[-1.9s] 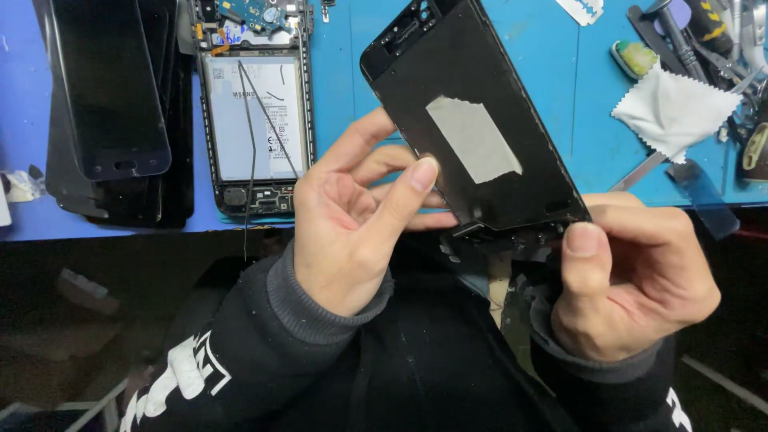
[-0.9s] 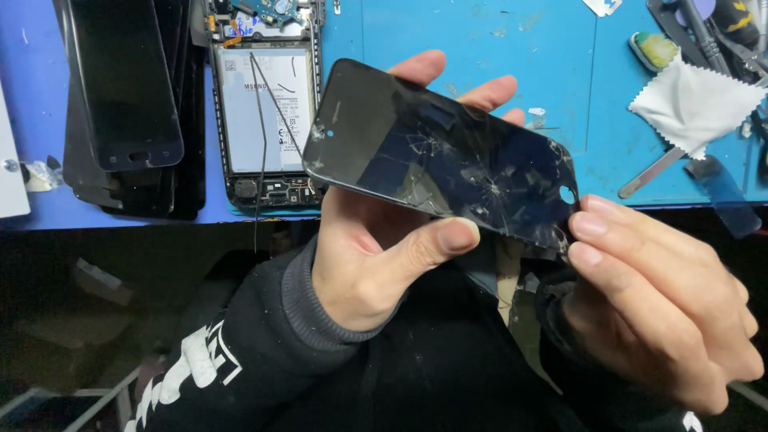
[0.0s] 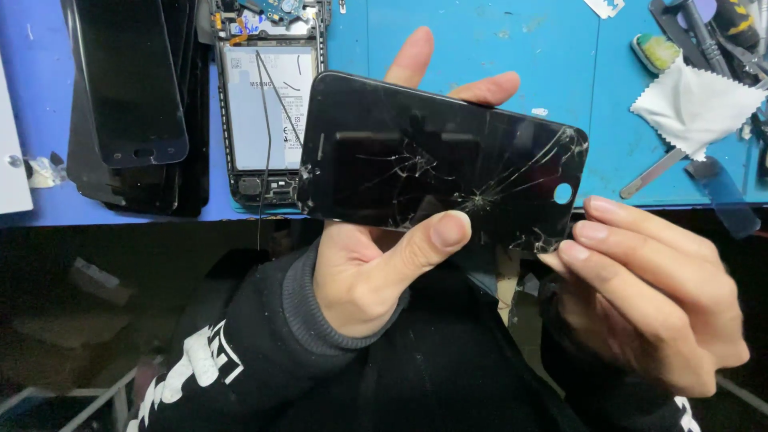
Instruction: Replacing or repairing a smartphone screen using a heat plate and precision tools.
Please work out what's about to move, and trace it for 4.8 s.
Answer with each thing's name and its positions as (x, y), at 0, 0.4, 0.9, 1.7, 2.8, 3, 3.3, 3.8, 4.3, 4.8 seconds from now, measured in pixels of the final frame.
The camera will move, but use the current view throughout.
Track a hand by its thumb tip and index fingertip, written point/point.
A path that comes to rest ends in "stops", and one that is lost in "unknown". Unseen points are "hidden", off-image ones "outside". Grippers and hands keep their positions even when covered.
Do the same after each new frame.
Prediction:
cracked black phone screen assembly: (443, 162) (438, 164) (468, 174) (478, 197) (467, 174) (469, 170) (487, 167) (508, 199) (527, 221) (526, 219)
left hand: (464, 219)/(409, 51) (459, 213)/(422, 68) (480, 225)/(460, 91) (495, 246)/(479, 123) (479, 254)/(411, 100) (472, 244)/(422, 97) (482, 251)/(432, 96) (483, 242)/(482, 140) (489, 258)/(482, 124) (486, 255)/(469, 131)
right hand: (544, 250)/(575, 240) (533, 253)/(572, 241) (582, 219)/(624, 172) (534, 196)/(609, 179) (561, 226)/(600, 226) (535, 240)/(571, 234) (537, 243)/(573, 231) (589, 221)/(613, 189) (563, 229)/(584, 215) (563, 230)/(583, 213)

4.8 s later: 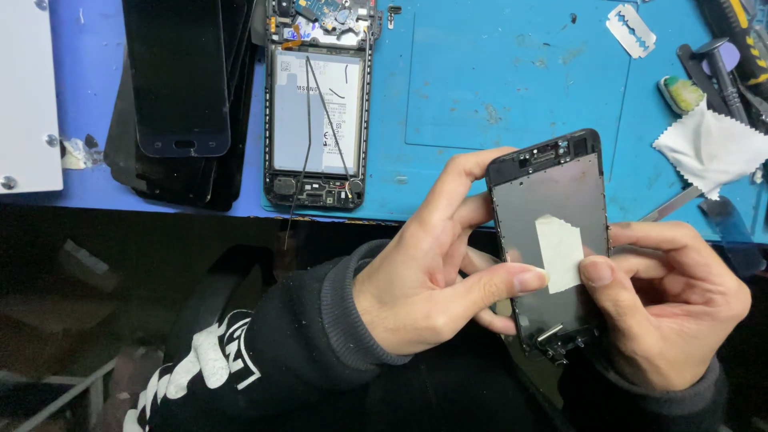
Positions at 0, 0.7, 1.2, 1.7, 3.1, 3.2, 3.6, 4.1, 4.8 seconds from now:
cracked black phone screen assembly: (552, 240) (546, 244) (555, 241) (421, 253) (558, 196) stops
left hand: (529, 280)/(518, 151) (512, 241)/(510, 136) outside/(477, 217) outside/(143, 377) (432, 431)/(482, 370) outside/(424, 397) outside outside outside
right hand: (594, 256)/(614, 241) (614, 252)/(613, 248) (571, 290)/(575, 285) (435, 317)/(439, 289) unknown

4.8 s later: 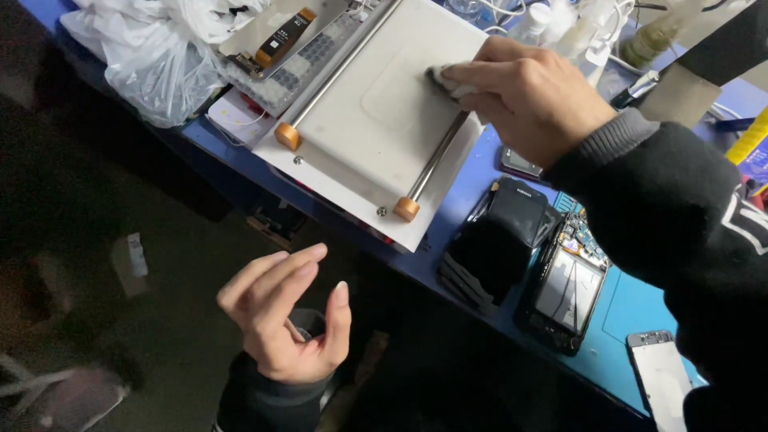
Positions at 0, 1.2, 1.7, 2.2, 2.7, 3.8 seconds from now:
crumpled grey rag: (446, 82) (303, 124) (371, 216) (232, 410) hidden (376, 289)
left hand: (340, 277)/(314, 262) outside outside outside outside outside
right hand: (467, 102)/(447, 73) (341, 166)/(318, 159) (358, 283)/(332, 231) (256, 407)/(252, 398) (335, 228)/(331, 195) (464, 314)/(401, 297)

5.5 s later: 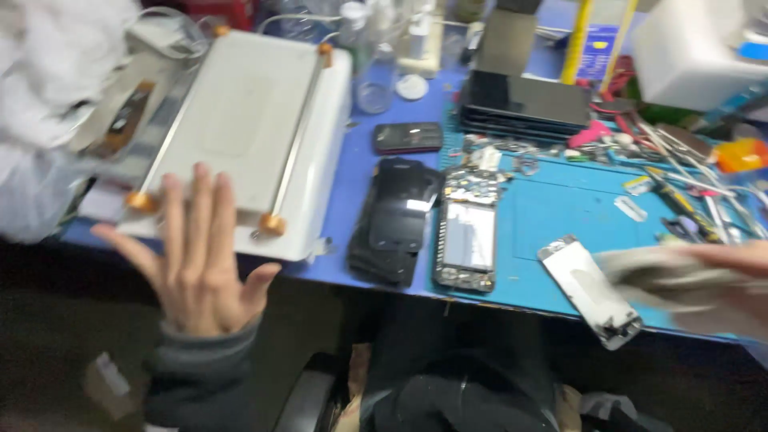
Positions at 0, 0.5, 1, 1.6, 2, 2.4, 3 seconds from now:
cracked black phone screen assembly: (588, 292) (588, 292) (588, 292) (588, 292) (588, 292) (707, 242) (679, 248)
left hand: (266, 263)/(218, 176) (365, 322)/(352, 301) outside/(614, 422) (545, 383)/(567, 377) (606, 406)/(623, 396) (578, 373)/(595, 360) (578, 364)/(595, 358)

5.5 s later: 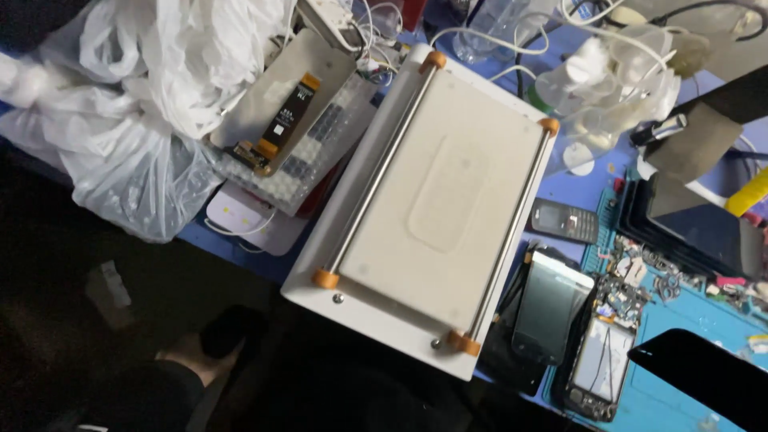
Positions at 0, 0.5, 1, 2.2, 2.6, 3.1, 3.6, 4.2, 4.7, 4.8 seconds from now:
cracked black phone screen assembly: hidden (522, 208) (448, 154) (430, 162) (433, 154) (432, 155) (428, 156) (424, 173) (414, 194) (417, 194)
left hand: (241, 364)/(213, 348) (260, 369)/(266, 335) (259, 269)/(236, 231) (351, 229)/(354, 192) (401, 230)/(398, 111) (399, 227)/(400, 147) (385, 209)/(401, 149) (366, 212)/(396, 169) (357, 210)/(383, 180) (351, 206)/(375, 179)

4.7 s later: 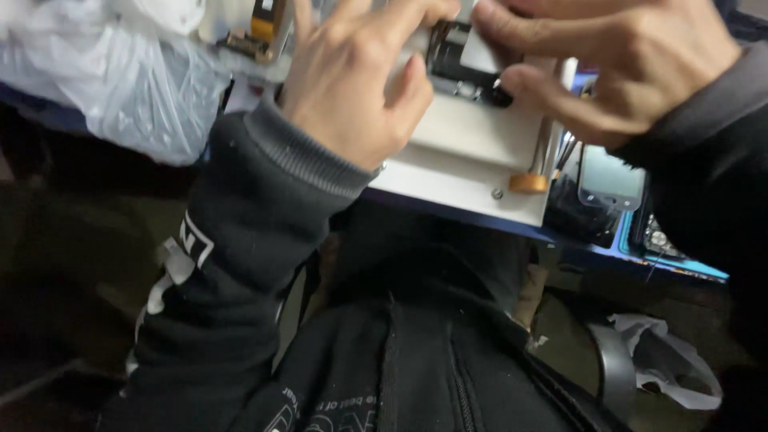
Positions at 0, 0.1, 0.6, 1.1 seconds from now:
cracked black phone screen assembly: (474, 36) (476, 37) (494, 33) outside
left hand: (411, 64)/(441, 10) (404, 58)/(432, 9) (479, 218)/(492, 125) (514, 238)/(511, 73)
right hand: (518, 77)/(489, 26) (524, 72)/(491, 29) (536, 78)/(506, 26) (561, 58)/outside

